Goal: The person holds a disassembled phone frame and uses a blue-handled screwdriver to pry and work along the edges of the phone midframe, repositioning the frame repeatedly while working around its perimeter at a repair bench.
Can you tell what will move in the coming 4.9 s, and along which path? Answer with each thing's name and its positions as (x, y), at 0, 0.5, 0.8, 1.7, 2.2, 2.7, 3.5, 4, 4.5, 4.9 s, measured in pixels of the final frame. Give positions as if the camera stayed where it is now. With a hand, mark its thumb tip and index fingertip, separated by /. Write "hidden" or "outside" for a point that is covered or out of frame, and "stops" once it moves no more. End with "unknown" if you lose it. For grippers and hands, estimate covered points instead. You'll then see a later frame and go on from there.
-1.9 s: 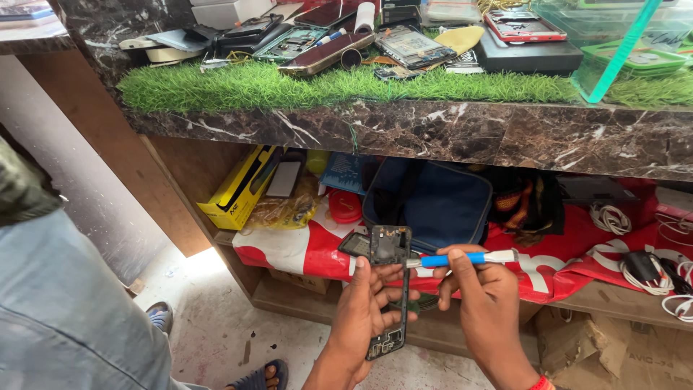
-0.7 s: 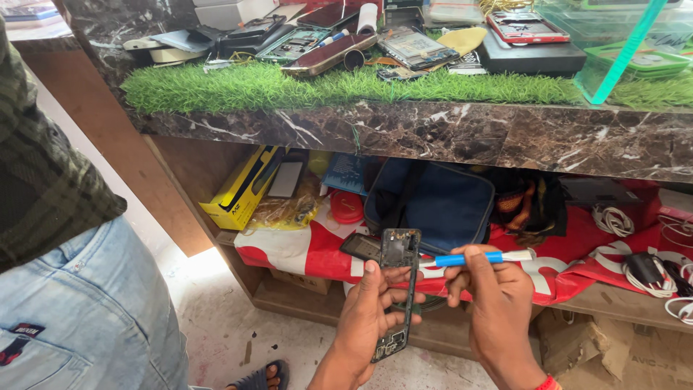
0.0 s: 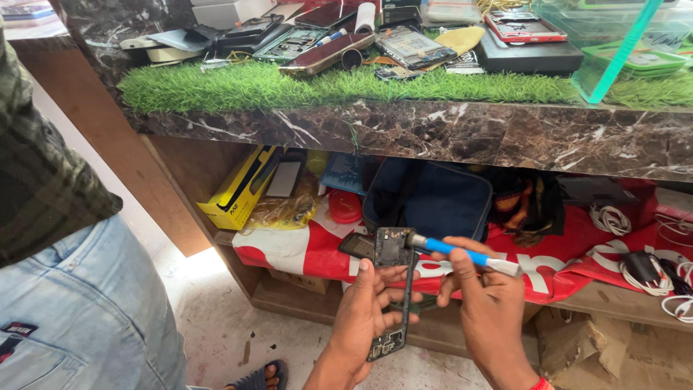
black phone midframe: (390, 294) (393, 299) (396, 302) (406, 310) (404, 305) stops
blue-handled double-ended brush tool: (463, 253) (501, 249) (500, 249) (449, 264) (454, 263) (466, 255) (461, 263) (465, 262) (462, 271) (457, 268)
left hand: (362, 260)/(408, 270) (356, 261)/(419, 278) (357, 262)/(422, 279) (381, 268)/(429, 291) (375, 266)/(426, 284) (378, 264)/(427, 288) (379, 267)/(426, 285) (383, 267)/(426, 286) (381, 266)/(426, 285) (378, 264)/(423, 281)
right hand: (457, 253)/(447, 243) (499, 243)/(481, 238) (500, 241)/(480, 238) (448, 259)/(429, 264) (455, 256)/(434, 260) (466, 252)/(445, 252) (451, 261)/(441, 255) (454, 258)/(445, 252) (448, 265)/(441, 258) (444, 268)/(440, 262)

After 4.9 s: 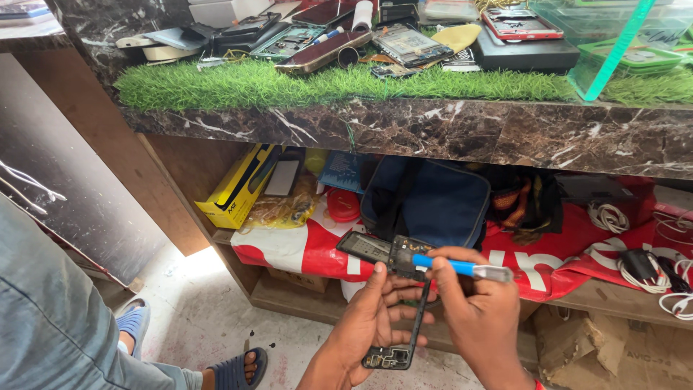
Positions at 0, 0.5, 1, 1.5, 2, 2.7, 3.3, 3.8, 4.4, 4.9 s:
blue-handled double-ended brush tool: (455, 266) (443, 276) (449, 276) (461, 259) (448, 265) (448, 262) (452, 264) (469, 249) stops
right hand: (441, 266)/(437, 260) (429, 273)/(424, 265) (433, 270)/(427, 262) (450, 255)/(438, 257) (443, 260)/(427, 264) (449, 258)/(432, 260) (449, 256)/(432, 260) (468, 249)/(451, 245) stops

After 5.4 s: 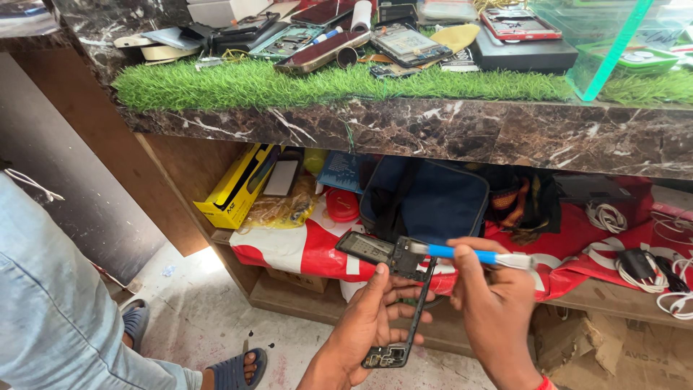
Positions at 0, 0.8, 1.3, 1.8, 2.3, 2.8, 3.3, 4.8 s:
black phone midframe: (401, 303) (390, 299) (394, 300) (396, 302) (398, 303) (395, 300) (391, 297) (385, 296)
blue-handled double-ended brush tool: (471, 256) (434, 286) (456, 264) (456, 267) (456, 269) (465, 261) (471, 260) (453, 266)
left hand: (378, 264)/(418, 281) (372, 262)/(407, 278) (378, 265)/(412, 282) (377, 266)/(414, 283) (380, 266)/(416, 285) (367, 260)/(412, 278) (365, 261)/(406, 275) (357, 262)/(399, 272)
right hand: (461, 249)/(451, 245) (429, 291)/(410, 263) (440, 264)/(430, 250) (436, 266)/(429, 251) (437, 268)/(432, 255) (448, 261)/(444, 245) (456, 260)/(448, 246) (435, 270)/(427, 262)

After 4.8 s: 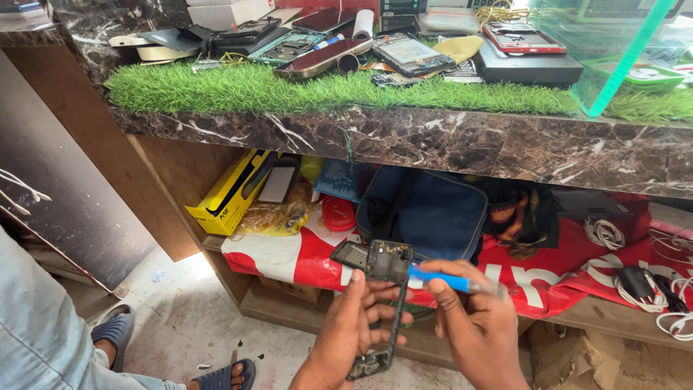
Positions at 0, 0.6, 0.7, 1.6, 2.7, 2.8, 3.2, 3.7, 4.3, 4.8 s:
blue-handled double-ended brush tool: (450, 281) (461, 270) (474, 266) (480, 273) (473, 262) (471, 264) stops
left hand: (353, 273)/(395, 285) (358, 273)/(397, 283) (356, 271)/(395, 282) (338, 269)/(397, 280) (361, 277)/(411, 290) (360, 278)/(411, 289) (352, 276)/(404, 282) stops
right hand: (432, 284)/(425, 275) (451, 267)/(434, 267) (467, 263)/(450, 257) (472, 268)/(456, 266) (479, 260)/(462, 255) (476, 263)/(460, 261) (479, 262)/(461, 266) (471, 262)/(457, 265) (476, 261)/(457, 263) (469, 262)/(455, 262)

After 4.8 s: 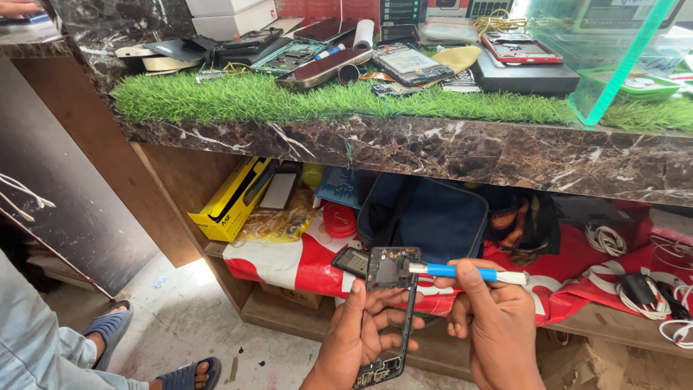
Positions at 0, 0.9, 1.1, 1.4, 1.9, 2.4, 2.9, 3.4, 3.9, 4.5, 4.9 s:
blue-handled double-ended brush tool: (468, 273) (455, 279) (463, 284) (454, 287) (471, 285) (471, 279) (467, 276) (478, 281) (465, 283) (467, 288) (437, 280)
right hand: (470, 269)/(455, 269) (454, 277)/(443, 274) (456, 277)/(446, 276) (445, 285)/(443, 281) (465, 274)/(458, 277) (467, 273)/(463, 271) (466, 273)/(456, 269) (472, 270)/(463, 273) (462, 274)/(450, 276) (460, 277)/(454, 281) (433, 278)/(425, 280)

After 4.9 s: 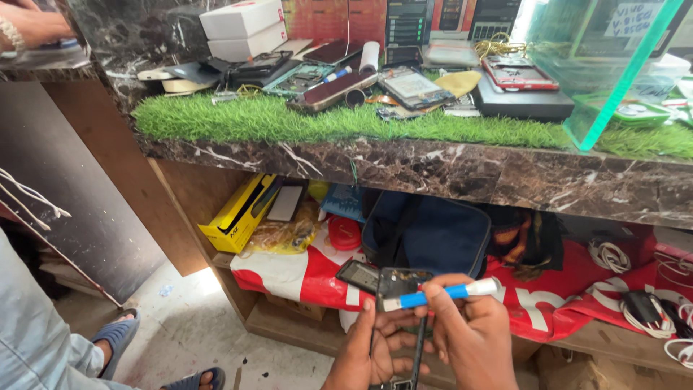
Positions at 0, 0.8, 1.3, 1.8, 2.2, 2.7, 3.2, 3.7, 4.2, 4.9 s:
black phone midframe: (400, 330) (401, 335) (399, 336) (399, 337) (403, 338) (397, 337) (398, 336) (399, 337) (363, 315) (369, 313)
blue-handled double-ended brush tool: (440, 295) (455, 295) (466, 291) (464, 288) (466, 288) (465, 288) (455, 291) (451, 295) (407, 342) (405, 335)
left hand: (362, 299)/(417, 305) (365, 302)/(418, 310) (364, 302)/(413, 310) (368, 303)/(413, 312) (373, 305)/(416, 318) (371, 303)/(414, 317) (368, 302)/(413, 314) (368, 304)/(415, 311) (318, 287)/(374, 283) (324, 281)/(383, 282)
right hand: (436, 293)/(429, 294) (452, 290)/(441, 286) (459, 285)/(451, 281) (457, 282)/(448, 281) (463, 283)/(453, 279) (461, 283)/(452, 279) (449, 289)/(443, 283) (444, 295)/(437, 288) (402, 339)/(399, 342) (396, 335)/(396, 333)

